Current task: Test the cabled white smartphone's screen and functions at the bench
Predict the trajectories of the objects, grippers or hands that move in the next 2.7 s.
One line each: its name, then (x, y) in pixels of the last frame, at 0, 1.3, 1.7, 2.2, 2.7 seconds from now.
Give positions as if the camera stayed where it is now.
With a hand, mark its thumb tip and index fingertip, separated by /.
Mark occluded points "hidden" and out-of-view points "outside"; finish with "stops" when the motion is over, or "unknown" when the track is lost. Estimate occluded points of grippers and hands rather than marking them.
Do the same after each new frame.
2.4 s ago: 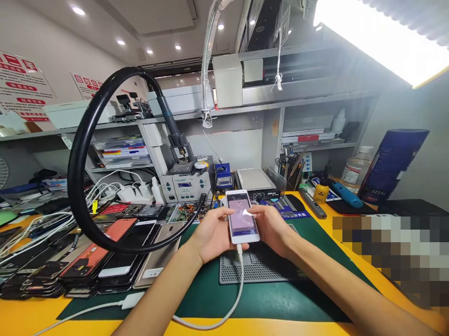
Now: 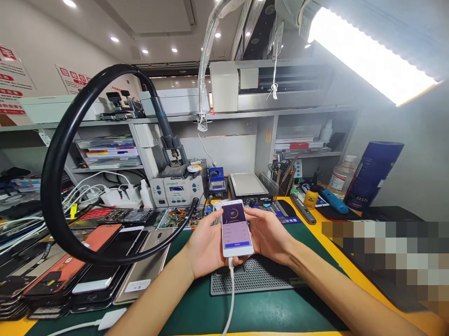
right hand: (243, 211)/(230, 219) (237, 226)/(230, 219) (241, 211)/(225, 220) stops

